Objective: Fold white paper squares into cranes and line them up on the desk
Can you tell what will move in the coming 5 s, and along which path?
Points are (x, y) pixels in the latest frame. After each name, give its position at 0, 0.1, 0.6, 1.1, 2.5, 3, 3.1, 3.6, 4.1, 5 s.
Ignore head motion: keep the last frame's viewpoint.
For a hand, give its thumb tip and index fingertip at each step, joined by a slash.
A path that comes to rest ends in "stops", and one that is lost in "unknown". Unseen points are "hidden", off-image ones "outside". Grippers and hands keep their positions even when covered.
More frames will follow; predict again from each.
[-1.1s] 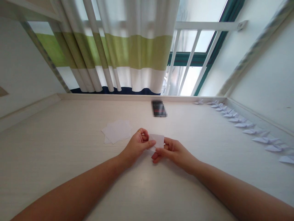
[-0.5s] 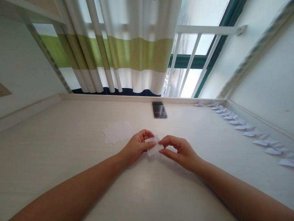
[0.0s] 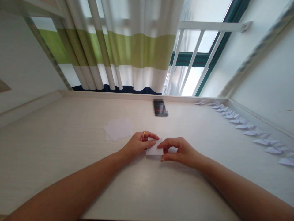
folded white paper square: (155, 147) (155, 147) (155, 145) (158, 143) (159, 147) (159, 149) (159, 149) (159, 150) (160, 150) (162, 147)
left hand: (159, 142)/(159, 139) (159, 142)/(158, 139) (159, 141)/(153, 138) (160, 143)/(152, 137) (162, 150)/(160, 142) (163, 152)/(159, 142) (163, 153)/(160, 143) (163, 153)/(160, 143) (164, 152)/(158, 143) (160, 160)/(160, 140)
right hand: (161, 159)/(158, 150) (161, 158)/(158, 150) (161, 148)/(159, 149) (163, 147)/(165, 149) (161, 144)/(167, 147) (162, 139)/(166, 141) (161, 141)/(165, 139) (159, 145)/(162, 144) (160, 146)/(165, 151) (163, 142)/(168, 147)

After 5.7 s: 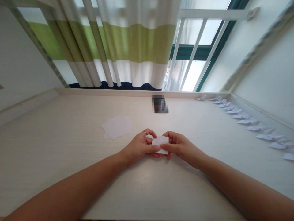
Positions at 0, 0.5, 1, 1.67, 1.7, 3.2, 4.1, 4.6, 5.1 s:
folded white paper square: (160, 145) (162, 146) (164, 142) (163, 149) (163, 149) (161, 146) (157, 143) (158, 137) (158, 136)
left hand: (164, 147)/(156, 138) (163, 150)/(159, 138) (158, 142)/(154, 132) (160, 144)/(153, 135) (160, 144)/(153, 134) (158, 137)/(153, 130) (157, 132)/(150, 126) (164, 150)/(155, 131) (161, 140)/(156, 130)
right hand: (160, 145)/(160, 140) (165, 147)/(162, 136) (168, 146)/(164, 133) (161, 149)/(169, 146) (161, 150)/(169, 145) (161, 145)/(162, 135) (160, 148)/(158, 137) (160, 143)/(162, 138) (166, 138)/(165, 138)

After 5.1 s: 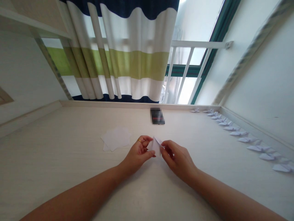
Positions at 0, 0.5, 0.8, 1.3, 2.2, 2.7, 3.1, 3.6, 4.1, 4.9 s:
folded white paper square: (155, 147) (157, 148) (156, 148) (156, 153) (156, 156) (155, 157) (156, 157) (156, 156) (157, 155) (156, 147)
left hand: (157, 150)/(152, 141) (155, 147)/(153, 141) (155, 147)/(153, 142) (156, 150)/(152, 146) (155, 153)/(155, 145) (150, 153)/(154, 147) (150, 156)/(152, 151) (153, 156)/(153, 150) (156, 156)/(154, 152) (153, 144)/(157, 137)
right hand: (162, 149)/(161, 149) (164, 147)/(162, 144) (163, 148)/(163, 144) (161, 152)/(159, 145) (160, 154)/(161, 151) (160, 156)/(159, 154) (160, 159)/(156, 157) (160, 159)/(154, 155) (159, 156)/(155, 154) (160, 153)/(159, 155)

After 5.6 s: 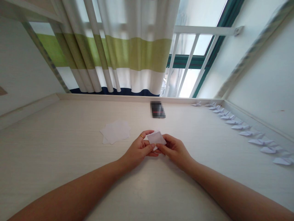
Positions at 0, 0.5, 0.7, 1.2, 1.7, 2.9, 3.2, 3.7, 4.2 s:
folded white paper square: (156, 139) (156, 138) (157, 138) (156, 146) (154, 140) (153, 147) (154, 151) stops
left hand: (159, 143)/(154, 132) (157, 144)/(154, 131) (157, 143)/(155, 130) (155, 148)/(153, 135) (155, 143)/(147, 139) (151, 146)/(152, 147) (152, 147)/(156, 146) (153, 147)/(156, 150) (154, 148)/(156, 150)
right hand: (157, 144)/(156, 143) (158, 146)/(152, 147) (159, 144)/(156, 146) (160, 145)/(159, 131) (160, 143)/(162, 139) (156, 152)/(151, 150) (157, 157)/(153, 153) (159, 159)/(154, 154) (153, 157)/(155, 155)

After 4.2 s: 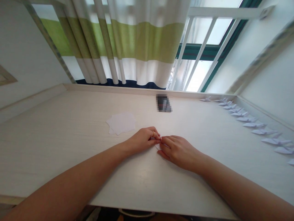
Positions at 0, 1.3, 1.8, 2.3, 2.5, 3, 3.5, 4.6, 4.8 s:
folded white paper square: (159, 145) (160, 144) (162, 142) (161, 143) (160, 143) (162, 143) (159, 141) (161, 133) (162, 136)
left hand: (160, 141)/(162, 143) (158, 145)/(162, 147) (163, 146)/(162, 146) (164, 144)/(162, 144) (165, 146)/(163, 144) (161, 147)/(162, 142) (158, 137)/(159, 132) (159, 136)/(161, 123) (163, 140)/(163, 125)
right hand: (159, 150)/(161, 148) (164, 141)/(162, 145) (165, 142)/(164, 143) (162, 144)/(163, 143) (162, 145)/(163, 143) (167, 146)/(163, 140) (166, 147)/(164, 148) (168, 143)/(164, 142) (170, 137)/(169, 138)

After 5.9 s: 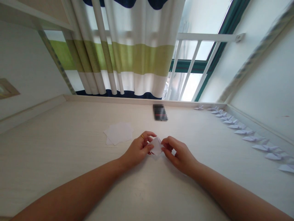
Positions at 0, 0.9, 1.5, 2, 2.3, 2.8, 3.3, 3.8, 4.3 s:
folded white paper square: (157, 147) (157, 148) (157, 143) (160, 142) (161, 140) (158, 141) (156, 142) (153, 138) (152, 138)
left hand: (156, 145)/(157, 137) (156, 146)/(157, 140) (159, 151)/(159, 135) (154, 146)/(156, 129) (157, 145)/(156, 125) (158, 144)/(154, 125) (157, 144)/(154, 129) (155, 141)/(150, 127) (155, 142)/(150, 129)
right hand: (165, 148)/(163, 148) (163, 148)/(160, 146) (164, 152)/(155, 149) (166, 149)/(156, 146) (167, 148)/(158, 146) (162, 154)/(158, 153) (162, 148)/(164, 153) (161, 147)/(165, 148) (160, 146)/(165, 149)

